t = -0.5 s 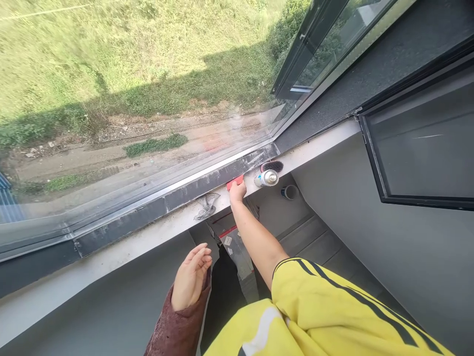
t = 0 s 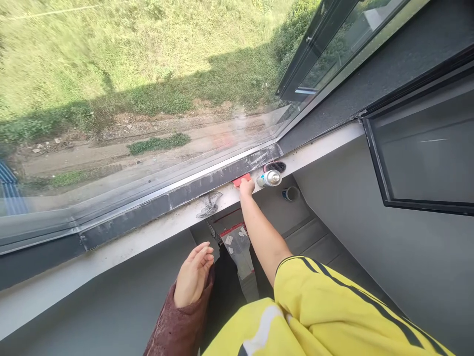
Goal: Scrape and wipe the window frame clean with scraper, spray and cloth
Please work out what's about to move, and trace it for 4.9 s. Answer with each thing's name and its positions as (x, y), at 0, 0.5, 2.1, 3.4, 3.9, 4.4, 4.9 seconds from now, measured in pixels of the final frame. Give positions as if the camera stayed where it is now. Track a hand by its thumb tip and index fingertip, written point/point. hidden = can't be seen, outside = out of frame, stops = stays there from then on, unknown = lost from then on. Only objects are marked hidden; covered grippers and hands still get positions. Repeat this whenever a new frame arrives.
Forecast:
red plastic scraper: (241, 180) (247, 180) hidden (264, 163) (251, 160) (218, 173) (211, 187)
small grey cloth: (210, 206) (210, 206) (210, 205) (208, 226) (209, 227) (199, 234) (183, 247)
left hand: (209, 248)/(207, 243) (208, 247)/(207, 243) (217, 208)/(207, 208) (210, 232)/(209, 230) (211, 233)/(210, 232) (200, 240)/(199, 238) (184, 256)/(185, 252)

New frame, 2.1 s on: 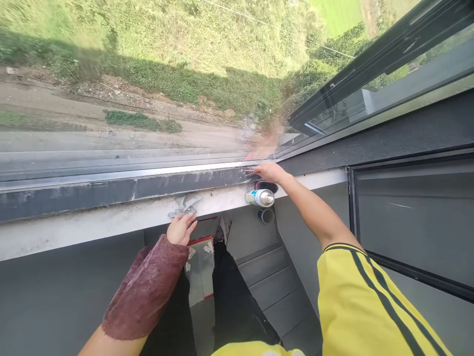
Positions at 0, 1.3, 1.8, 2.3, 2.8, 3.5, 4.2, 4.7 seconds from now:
red plastic scraper: hidden (257, 180) (246, 172) (207, 175) (193, 187) (148, 185) (179, 183) (73, 194)
small grey cloth: (184, 208) (174, 233) (175, 235) (159, 241) (130, 255) (69, 291) (32, 327) (6, 340)
left hand: (192, 213)/(180, 210) (174, 242)/(173, 239) (174, 244)/(173, 241) (157, 250)/(157, 247) (127, 269)/(129, 263) (56, 304)/(71, 297) (7, 346)/(18, 335) outside

